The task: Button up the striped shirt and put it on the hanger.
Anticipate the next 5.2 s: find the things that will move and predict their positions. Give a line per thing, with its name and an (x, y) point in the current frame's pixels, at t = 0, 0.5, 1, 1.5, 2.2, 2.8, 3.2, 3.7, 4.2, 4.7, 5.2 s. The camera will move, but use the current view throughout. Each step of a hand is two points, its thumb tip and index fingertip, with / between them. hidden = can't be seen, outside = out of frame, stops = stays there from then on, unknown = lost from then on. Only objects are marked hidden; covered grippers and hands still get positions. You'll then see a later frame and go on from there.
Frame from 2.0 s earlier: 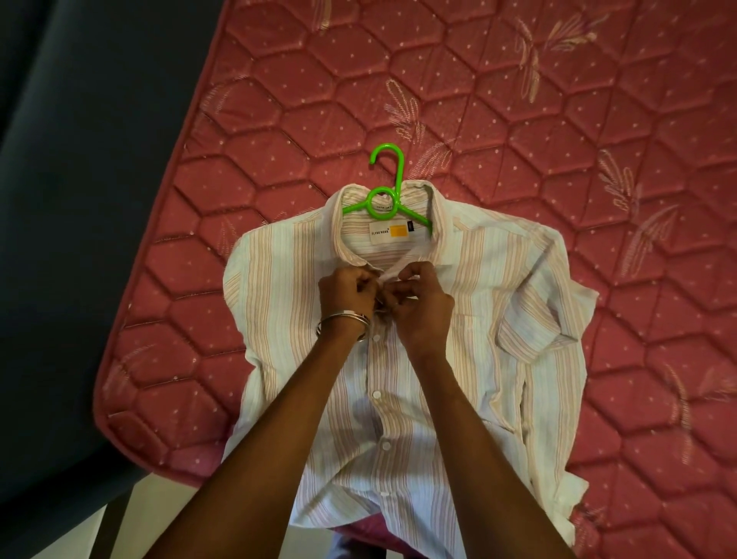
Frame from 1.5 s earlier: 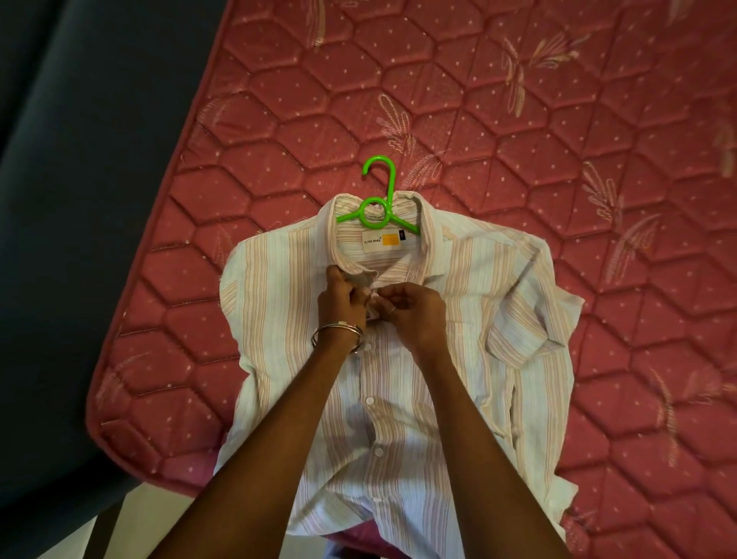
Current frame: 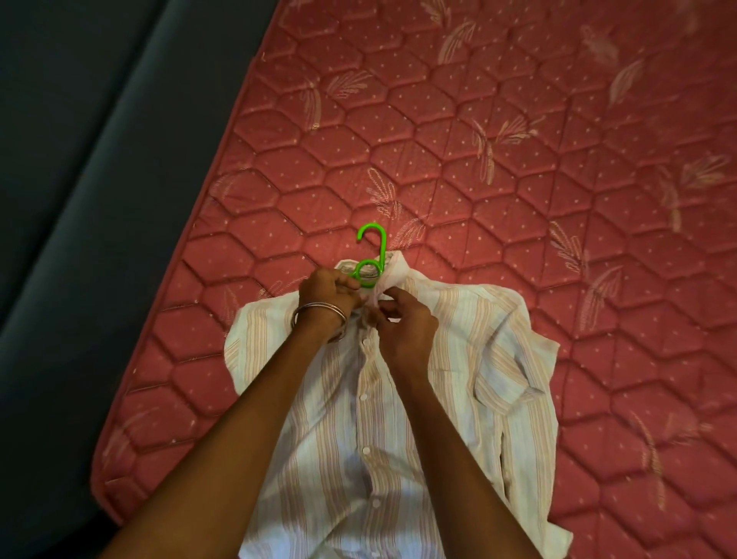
striped shirt: (378, 421) (377, 421) (378, 422) (378, 421) (380, 418) (380, 421) (379, 420) (379, 418) (370, 415) (366, 455) hidden
green plastic hanger: (368, 271) (368, 271) (368, 271) (368, 271) (368, 271) (368, 271) (368, 271) (368, 271) (365, 274) (338, 241) hidden
left hand: (363, 297)/(360, 289) (360, 299)/(352, 295) (362, 298)/(355, 294) (365, 298)/(354, 297) (361, 306)/(350, 299) (349, 315)/(350, 303) (347, 315)/(352, 298) (356, 312)/(364, 297) (307, 303)/(304, 279) (306, 263)/(300, 241) unknown
right hand: (370, 306)/(379, 292) (366, 318)/(374, 298) (383, 321)/(395, 303) (374, 310)/(388, 291) (365, 318)/(373, 303) (365, 327)/(383, 291) (368, 322)/(377, 288) (368, 324)/(381, 289) (375, 256)/(373, 251) (363, 195)/(359, 173) unknown

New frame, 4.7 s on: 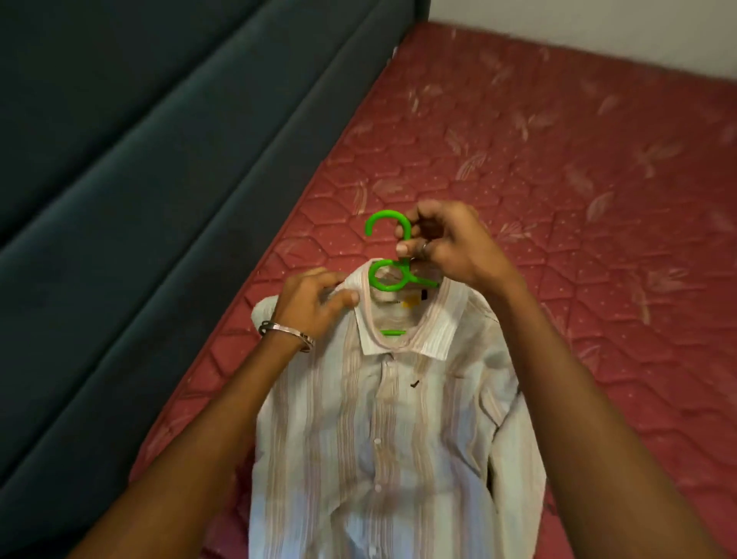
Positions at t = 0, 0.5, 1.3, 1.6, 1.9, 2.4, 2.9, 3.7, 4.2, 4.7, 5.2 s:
striped shirt: (386, 426) outside outside outside outside outside hidden hidden hidden hidden hidden
left hand: (363, 291)/(355, 281) (422, 355)/(342, 256) unknown

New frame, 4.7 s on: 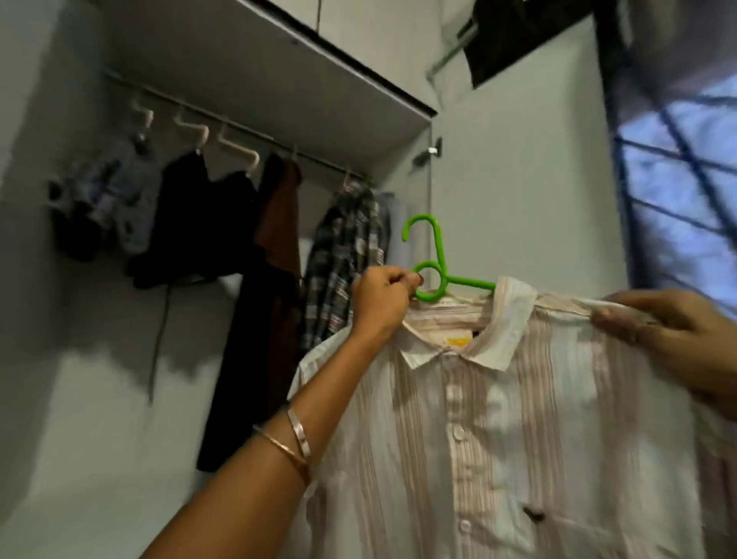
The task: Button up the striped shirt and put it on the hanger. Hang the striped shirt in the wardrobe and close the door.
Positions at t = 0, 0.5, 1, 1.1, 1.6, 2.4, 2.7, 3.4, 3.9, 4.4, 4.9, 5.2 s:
striped shirt: (495, 455) (411, 309) (364, 271) (350, 267) (325, 242) (348, 267) (345, 289) (351, 361) stops
green plastic hanger: (430, 280) (367, 210) (348, 179) (322, 171) (323, 148) (320, 164) (325, 163) (325, 163) (325, 163) hidden hidden hidden
brown and black T-shirt: (263, 300) (263, 300) (273, 262) (273, 258) (268, 249) (289, 260) (288, 277) (302, 302) stops
left hand: (414, 277)/(417, 285) (298, 225)/(297, 227) (297, 197)/(295, 170) (294, 199)/(294, 173) (286, 174)/(273, 163) (302, 191)/(294, 190) (314, 201)/(307, 200) (309, 363)/(311, 368) (263, 404)/(257, 413) unknown
right hand: (586, 307)/(583, 332) (444, 200)/(447, 211) (376, 163)/(386, 162) (361, 165)/(368, 161) (341, 155)/(349, 151) (335, 193)/(354, 174) (346, 213)/(355, 202) (379, 402)/(374, 393) outside unknown

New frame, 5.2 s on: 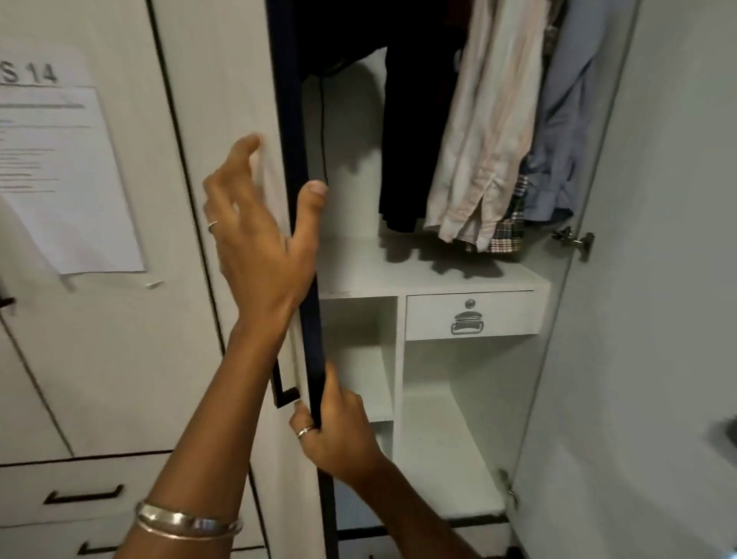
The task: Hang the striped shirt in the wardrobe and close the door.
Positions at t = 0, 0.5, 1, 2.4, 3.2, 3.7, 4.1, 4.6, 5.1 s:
white wardrobe door: (253, 254) (313, 248) (314, 235) (315, 265) stops
white wardrobe door with lock: (651, 288) (651, 288) (651, 288) (689, 288) (515, 272) (516, 270) (511, 277) (504, 276) (389, 524)
left hand: (309, 176)/(255, 142) (414, 193)/(396, 157) (406, 205)/(399, 174) outside (465, 238)/(436, 189) (431, 224)/(393, 179) (428, 221)/(400, 182) (411, 233)/(390, 190) (247, 359)/(261, 352)
right hand: (293, 401)/(314, 348) (389, 333)/(397, 321) (398, 293)/(412, 307) outside (461, 296)/(461, 304) (425, 268)/(432, 285) (419, 270)/(427, 283) (423, 303)/(430, 283) (322, 378)/(314, 379)

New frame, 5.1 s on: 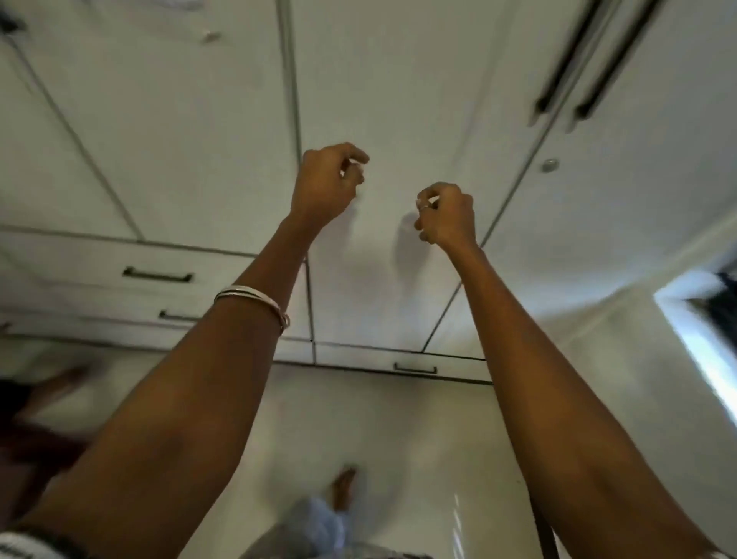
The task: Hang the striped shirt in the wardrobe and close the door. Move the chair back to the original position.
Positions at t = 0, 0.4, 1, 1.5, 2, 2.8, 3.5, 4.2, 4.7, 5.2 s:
maroon plastic chair: (35, 461) (35, 461) (35, 461) outside outside outside outside outside outside (606, 558)
left hand: (350, 169)/(365, 164) outside outside outside outside outside outside/(280, 552) (423, 427)/(434, 399) (494, 428)/(489, 402) (522, 429)/(515, 406)
right hand: (428, 211)/(418, 210) (155, 347)/(143, 355) outside outside outside outside outside outside outside outside

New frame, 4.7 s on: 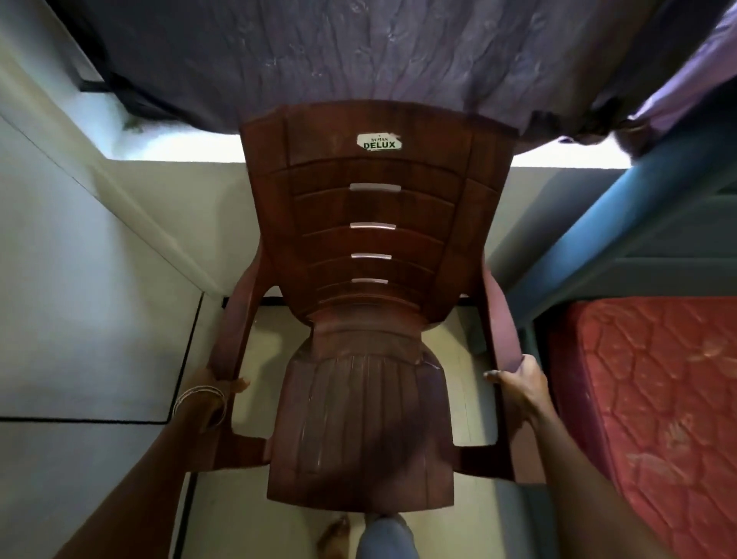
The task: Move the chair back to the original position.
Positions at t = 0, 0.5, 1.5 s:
maroon plastic chair: (368, 323) (361, 282) (343, 327)
left hand: (250, 387)/(223, 379) (257, 346)/(233, 344) (254, 336)/(243, 321)
right hand: (483, 376)/(512, 367) (462, 326)/(488, 323) (450, 324)/(463, 310)

